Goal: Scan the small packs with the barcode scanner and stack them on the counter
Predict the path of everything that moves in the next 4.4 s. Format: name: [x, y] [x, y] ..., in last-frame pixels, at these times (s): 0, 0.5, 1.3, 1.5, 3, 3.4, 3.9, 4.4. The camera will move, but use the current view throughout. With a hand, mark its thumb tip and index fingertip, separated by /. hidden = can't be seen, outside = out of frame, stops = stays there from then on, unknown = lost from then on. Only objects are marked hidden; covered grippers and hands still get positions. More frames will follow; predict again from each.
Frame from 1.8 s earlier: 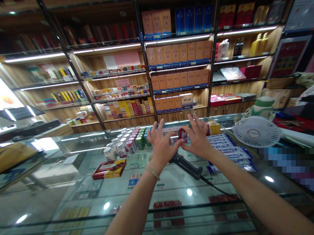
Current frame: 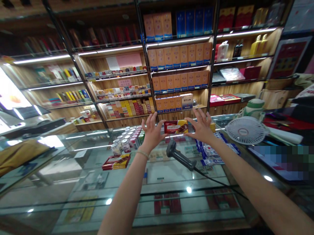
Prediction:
red and yellow small pack: [176, 127] [151, 136] [116, 158] [117, 161] [114, 158] stops
left hand: [167, 134]/[165, 122] [140, 146]/[139, 131] [103, 170]/[107, 154] [103, 173]/[109, 157] [112, 160]/[113, 146] [138, 147]/[137, 134] [165, 138]/[163, 128] [186, 127]/[182, 119]
right hand: [185, 132]/[186, 120] [159, 142]/[162, 130] [122, 166]/[128, 153] [121, 169]/[128, 155] [130, 159]/[132, 143] [157, 146]/[157, 132] [184, 133]/[185, 123] [203, 123]/[207, 114]

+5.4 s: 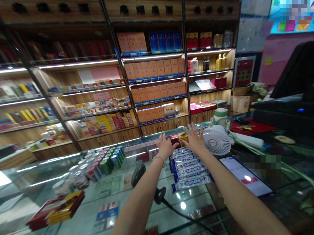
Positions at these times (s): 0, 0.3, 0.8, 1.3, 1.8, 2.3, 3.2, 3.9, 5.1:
red and yellow small pack: [179, 136] [179, 138] [179, 138] [167, 135] [146, 143] [144, 148] [141, 155] [139, 160] [145, 156]
left hand: [179, 142]/[171, 139] [177, 142]/[171, 142] [174, 143]/[171, 145] [160, 142]/[157, 142] [136, 151]/[134, 150] [134, 157]/[133, 155] [141, 162]/[135, 149] [143, 165]/[137, 150] [141, 166]/[134, 149]
right hand: [184, 139]/[187, 133] [184, 139]/[186, 134] [186, 139]/[188, 138] [176, 138]/[179, 139] [155, 146]/[158, 148] [154, 151]/[156, 152] [145, 157]/[150, 159] [156, 155]/[152, 144] [152, 161]/[152, 148]

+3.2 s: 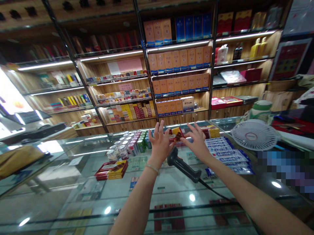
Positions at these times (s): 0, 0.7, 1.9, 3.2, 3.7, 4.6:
red and yellow small pack: [176, 135] [174, 140] [179, 137] [170, 137] [167, 136] [167, 135]
black handheld barcode scanner: [183, 166] [183, 166] [183, 166] [178, 162] [176, 155] [176, 157]
left hand: [175, 142]/[170, 130] [177, 144]/[172, 131] [175, 145]/[170, 129] [165, 144]/[162, 131] [163, 143]/[158, 131] [163, 143]/[158, 131]
right hand: [181, 137]/[183, 140] [189, 138]/[185, 127] [185, 142]/[186, 131] [174, 169]/[181, 157] [179, 163]/[179, 154] [177, 164]/[178, 156]

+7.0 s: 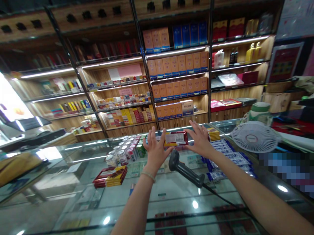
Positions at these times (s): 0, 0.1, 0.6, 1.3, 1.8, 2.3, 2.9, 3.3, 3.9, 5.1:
red and yellow small pack: [176, 138] [176, 138] [176, 140] [179, 141] [176, 138] [177, 138] [174, 137] [158, 145] [111, 168] [111, 177]
left hand: [172, 147]/[164, 130] [174, 146]/[167, 133] [180, 146]/[175, 141] [174, 144]/[175, 147] [166, 140]/[167, 141] [171, 146]/[161, 129] [165, 145]/[163, 132] [148, 154]/[146, 138] [96, 182]/[101, 161] [96, 194]/[103, 168]
right hand: [184, 144]/[184, 131] [184, 143]/[185, 131] [180, 147]/[180, 135] [178, 148]/[177, 136] [185, 144]/[187, 132] [187, 143]/[188, 132] [185, 141]/[186, 130] [170, 150]/[171, 137] [121, 176]/[128, 160] [118, 185]/[124, 168]

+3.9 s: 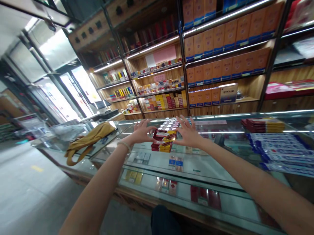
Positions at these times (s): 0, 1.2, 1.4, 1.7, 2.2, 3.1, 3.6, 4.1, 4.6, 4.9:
red and yellow small pack: [165, 135] [162, 142] [162, 139] stops
red and yellow small pack: [262, 121] [262, 121] [262, 121] [262, 121] [262, 121] [262, 121] [262, 121] [262, 121] [263, 114] [264, 114]
left hand: [156, 142]/[156, 130] [154, 150]/[155, 135] [154, 149]/[152, 131] [157, 146]/[155, 129] [174, 133]/[174, 122] [222, 116]/[219, 108] [249, 116]/[238, 106] [259, 120]/[246, 111] [262, 119]/[246, 118] [259, 118]/[248, 120]
right hand: [173, 142]/[176, 132] [168, 148]/[171, 138] [170, 146]/[170, 132] [175, 142]/[173, 129] [198, 135]/[196, 123] [276, 115]/[278, 104] [273, 117]/[281, 108] [274, 119]/[281, 111] [274, 118]/[277, 114] [277, 117]/[280, 115]

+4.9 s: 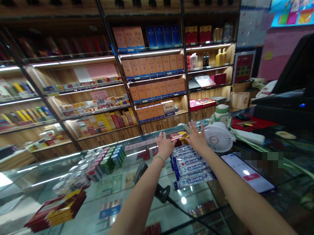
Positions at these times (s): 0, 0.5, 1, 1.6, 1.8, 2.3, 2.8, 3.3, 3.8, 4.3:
red and yellow small pack: [179, 136] [177, 134] [165, 132] [144, 143] [143, 147] [144, 149] [144, 149] [143, 154] [134, 158] [146, 164]
left hand: [176, 141]/[171, 142] [172, 140]/[169, 140] [158, 141]/[154, 140] [135, 154]/[131, 150] [133, 158]/[130, 153] [133, 161]/[130, 157] [136, 161]/[128, 150] [141, 163]/[134, 150] [135, 161]/[128, 150] [147, 169]/[143, 154]
right hand: [186, 137]/[188, 134] [186, 135]/[187, 134] [176, 135]/[177, 133] [155, 145]/[157, 145] [153, 149]/[156, 149] [154, 151]/[156, 151] [152, 151]/[155, 152] [147, 156]/[150, 156] [140, 166]/[136, 163] [152, 163]/[147, 147]

